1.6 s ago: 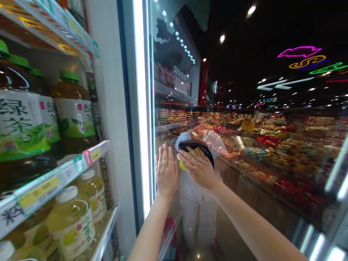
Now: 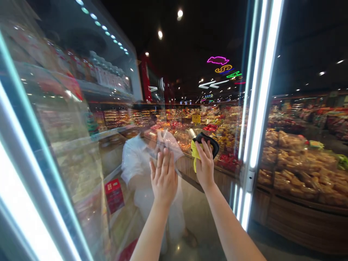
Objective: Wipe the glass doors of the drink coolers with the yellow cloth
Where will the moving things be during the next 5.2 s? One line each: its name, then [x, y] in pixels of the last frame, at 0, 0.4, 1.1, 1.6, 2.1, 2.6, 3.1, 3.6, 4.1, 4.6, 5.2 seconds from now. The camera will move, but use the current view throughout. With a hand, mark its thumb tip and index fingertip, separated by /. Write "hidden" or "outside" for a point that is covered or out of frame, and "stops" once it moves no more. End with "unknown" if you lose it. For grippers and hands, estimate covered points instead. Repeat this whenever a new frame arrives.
yellow and black cloth: [204, 148] [214, 142] [220, 150] [237, 144] [240, 138] [240, 135] [241, 145] [232, 153] [224, 163] [222, 168] [213, 158]
left hand: [171, 169]/[172, 154] [185, 166]/[187, 151] [199, 162]/[202, 148] [210, 161]/[215, 148] [216, 158]/[223, 146] [223, 158]/[227, 146] [221, 161]/[226, 148] [216, 168]/[220, 155] [206, 173]/[209, 160] [193, 179]/[196, 165] [180, 185]/[181, 171]
right hand: [201, 158]/[198, 143] [210, 156]/[206, 140] [218, 159]/[211, 145] [232, 153]/[231, 139] [237, 146]/[237, 134] [236, 143]/[238, 131] [236, 154]/[238, 142] [230, 163]/[229, 151] [222, 171]/[219, 158] [216, 175]/[216, 162] [205, 169]/[208, 155]

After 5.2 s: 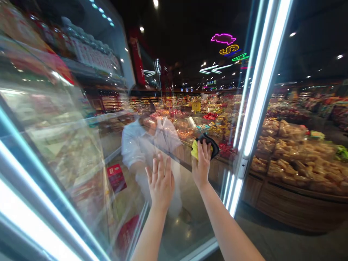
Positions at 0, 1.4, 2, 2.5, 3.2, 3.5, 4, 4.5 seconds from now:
yellow and black cloth: [204, 147] [168, 162] [145, 180] [131, 182] [106, 192] [101, 190] [99, 199] [123, 206]
left hand: [169, 173]/[169, 159] [132, 192]/[124, 176] [113, 205]/[105, 188] [96, 218]/[79, 203] [73, 245]/[60, 223] [64, 257]/[51, 233] outside/[41, 240] [77, 251]/[62, 231]
right hand: [196, 158]/[199, 143] [161, 175]/[155, 160] [141, 194]/[126, 187] [120, 198]/[101, 192] [91, 218]/[72, 215] [82, 220]/[65, 214] [82, 230]/[54, 233] [115, 229]/[94, 231]

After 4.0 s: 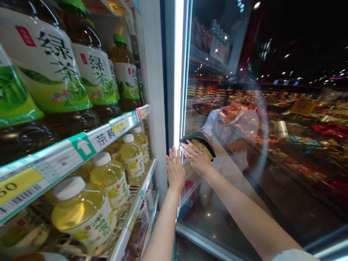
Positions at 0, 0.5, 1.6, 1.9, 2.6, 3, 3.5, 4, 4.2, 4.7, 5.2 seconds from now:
yellow and black cloth: [198, 146] [209, 159] [263, 175] [261, 174] [310, 180] [339, 193] outside outside outside outside [331, 185]
left hand: [178, 163]/[178, 148] [185, 165]/[186, 150] [223, 168]/[231, 157] [231, 169]/[240, 158] [250, 176]/[264, 166] [261, 178]/[277, 168] [276, 183]/[297, 175] [292, 190]/[315, 184] [301, 192]/[326, 187] [294, 185]/[321, 180] [287, 177]/[310, 170]
right hand: [188, 157]/[180, 149] [201, 168]/[193, 161] [253, 180]/[249, 166] [251, 180]/[247, 166] [290, 186]/[302, 172] [316, 197]/[338, 184] [334, 202]/outside outside outside [332, 204]/outside [320, 189]/[339, 177]

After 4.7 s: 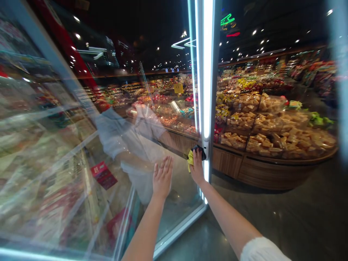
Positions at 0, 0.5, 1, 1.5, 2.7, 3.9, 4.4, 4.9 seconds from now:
yellow and black cloth: [196, 156] [189, 149] [186, 150] [187, 156] [175, 159] [149, 181] [140, 187] [128, 198]
left hand: [166, 172]/[172, 159] [162, 167]/[168, 154] [161, 171]/[165, 158] [166, 174]/[170, 163] [153, 183]/[155, 176] [117, 204]/[110, 194] [110, 210]/[99, 203] [99, 221]/[86, 215]
right hand: [192, 162]/[193, 148] [187, 155]/[189, 142] [185, 156]/[187, 145] [185, 161]/[188, 151] [169, 163]/[168, 155] [146, 186]/[136, 186] [137, 193]/[126, 194] [123, 206]/[111, 208]

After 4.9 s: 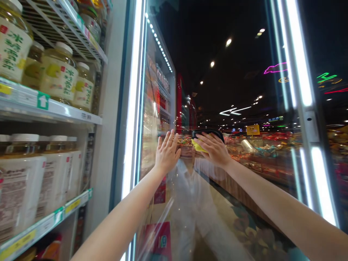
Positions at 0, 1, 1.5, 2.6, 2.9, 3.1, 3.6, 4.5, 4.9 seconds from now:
yellow and black cloth: [207, 141] [182, 143] [172, 141] [154, 143] [160, 160] [162, 147] [174, 151] [208, 146] [232, 147]
left hand: [179, 149]/[178, 134] [157, 157]/[154, 142] [151, 163]/[148, 147] [143, 186]/[140, 168] [147, 191]/[140, 174] [149, 188]/[142, 171] [157, 178]/[150, 163] [182, 167]/[182, 150] [191, 166]/[193, 150]
right hand: [199, 149]/[192, 140] [174, 152]/[166, 144] [162, 151]/[156, 141] [144, 151]/[136, 146] [155, 171]/[145, 172] [154, 158]/[146, 153] [166, 163]/[158, 154] [199, 154]/[195, 143] [221, 154]/[219, 142]

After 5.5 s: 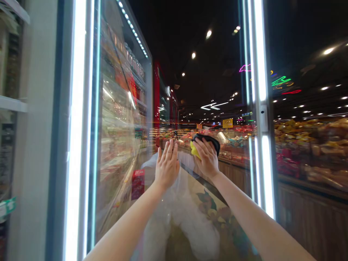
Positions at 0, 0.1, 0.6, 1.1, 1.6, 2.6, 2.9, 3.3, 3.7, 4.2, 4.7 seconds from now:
yellow and black cloth: [204, 146] [205, 155] [223, 151] [235, 142] [245, 148] [247, 136] [248, 154] [252, 174] [239, 173] [231, 172] [221, 173]
left hand: [175, 160]/[177, 143] [179, 161]/[180, 143] [193, 157]/[196, 142] [201, 159]/[206, 143] [207, 161]/[213, 146] [220, 167]/[227, 153] [221, 173]/[228, 159] [221, 181]/[227, 166] [215, 179]/[220, 164] [204, 178]/[207, 163] [193, 181]/[197, 165]
right hand: [197, 155]/[193, 143] [201, 164]/[193, 155] [216, 157]/[210, 147] [226, 144]/[225, 133] [237, 151]/[236, 140] [239, 139]/[241, 128] [241, 155]/[244, 144] [245, 172]/[250, 162] [233, 179]/[230, 166] [223, 178]/[220, 167] [214, 179]/[209, 168]

